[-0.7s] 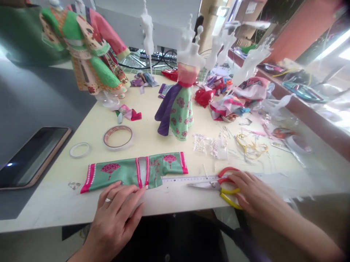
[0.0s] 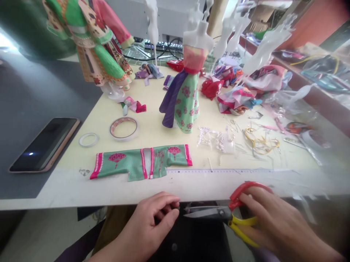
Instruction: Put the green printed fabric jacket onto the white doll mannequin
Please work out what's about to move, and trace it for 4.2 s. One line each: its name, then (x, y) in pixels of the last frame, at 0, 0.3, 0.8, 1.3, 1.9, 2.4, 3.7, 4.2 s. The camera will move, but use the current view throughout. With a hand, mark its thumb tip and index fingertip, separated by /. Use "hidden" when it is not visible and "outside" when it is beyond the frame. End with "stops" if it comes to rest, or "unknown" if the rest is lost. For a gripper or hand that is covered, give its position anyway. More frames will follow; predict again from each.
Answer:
scissors with red and yellow handles: (229, 215) (223, 218) (221, 223) (220, 225) (220, 224) (222, 224) (228, 218) (228, 216)
left hand: (177, 209)/(183, 207) (183, 214)/(183, 216) (183, 218)/(182, 226) (178, 224)/(183, 232) (179, 221)/(183, 230) (172, 225)/(185, 229) (176, 213)/(177, 207) (165, 202)/(160, 218)
right hand: (241, 216)/(239, 198) (235, 219)/(230, 199) (235, 228)/(229, 204) (236, 228)/(229, 206) (240, 231)/(229, 207) (238, 230)/(231, 206) (242, 223)/(236, 201) (242, 223)/(237, 200)

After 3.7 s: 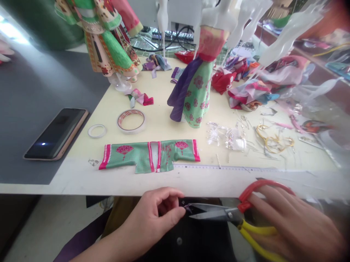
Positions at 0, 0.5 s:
left hand: (185, 207)/(185, 202) (174, 195)/(168, 211)

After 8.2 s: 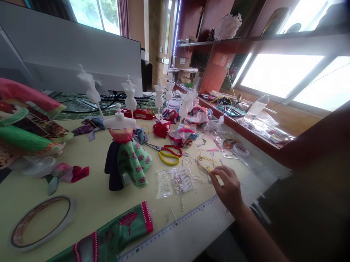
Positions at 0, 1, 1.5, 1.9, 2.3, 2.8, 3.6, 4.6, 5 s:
coil of gold wire: (207, 169) (205, 189) (205, 192) (203, 193) hidden hidden hidden hidden hidden
right hand: (212, 173)/(211, 175) (202, 193)/(203, 199) (205, 194)/(204, 199) (204, 194)/(203, 198) (192, 192)/(192, 197) (183, 177)/(180, 179) (180, 183)/(177, 186) (178, 187)/(176, 190) (177, 186)/(176, 190)

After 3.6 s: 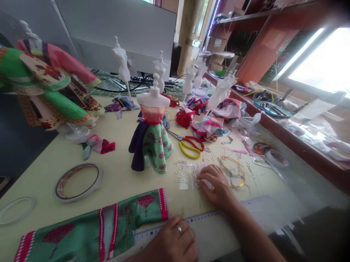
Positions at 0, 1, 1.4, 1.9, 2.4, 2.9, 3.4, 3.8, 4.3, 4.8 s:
left hand: (194, 242)/(190, 252) (196, 247)/(194, 254) (196, 249)/(193, 254) (189, 221)/(194, 213) (184, 215)/(191, 212) (190, 217)/(192, 203) (193, 221)/(191, 202) (192, 222)/(192, 202) (186, 218)/(192, 214) (184, 219)/(190, 220)
right hand: (201, 179)/(198, 181) (198, 183)/(196, 186) (198, 182)/(196, 186) (199, 180)/(197, 185) (204, 176)/(205, 183) (210, 171)/(209, 177) (211, 202)/(211, 210) (213, 205)/(208, 209) (193, 207)/(195, 219) (188, 214)/(191, 225)

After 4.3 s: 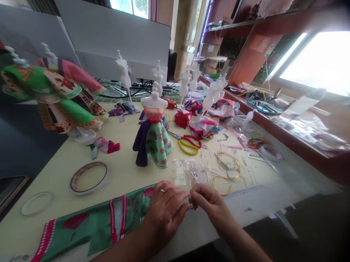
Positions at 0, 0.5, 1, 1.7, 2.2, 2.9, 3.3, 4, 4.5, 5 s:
wide roll of white tape: (90, 178) (90, 178) (90, 178) (90, 178) (90, 178) (90, 178) (90, 178) (90, 178) (89, 177) (97, 183)
left hand: (185, 200)/(190, 196) (184, 202)/(189, 203) (183, 201)/(189, 203) (146, 202)/(148, 200) (162, 224)/(167, 229) (158, 226)/(166, 228) (158, 225)/(164, 231) (80, 213)/(92, 205) (92, 190)/(93, 193) (90, 193)/(98, 194)
right hand: (191, 191)/(193, 202) (187, 197)/(190, 208) (189, 196)/(192, 211) (190, 197)/(190, 205) (187, 204)/(184, 205) (185, 204)/(182, 205) (185, 204)/(182, 205) (183, 206)/(181, 207) stops

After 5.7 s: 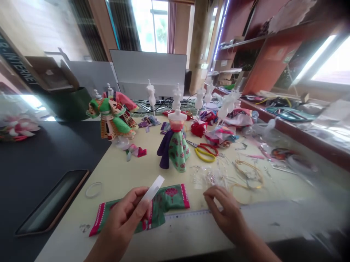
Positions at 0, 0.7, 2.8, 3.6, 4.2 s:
scissors with red and yellow handles: (203, 151) (200, 150) (194, 234) (193, 232) (197, 238)
wide roll of white tape: (151, 194) (154, 202) (144, 209) stops
left hand: (149, 197)/(152, 192) (150, 210)/(156, 197) (146, 208)/(151, 206) stops
right hand: (209, 196)/(206, 198) (201, 152)/(201, 147) (200, 252)/(191, 229) (199, 254)/(192, 228) (199, 260)/(194, 232)

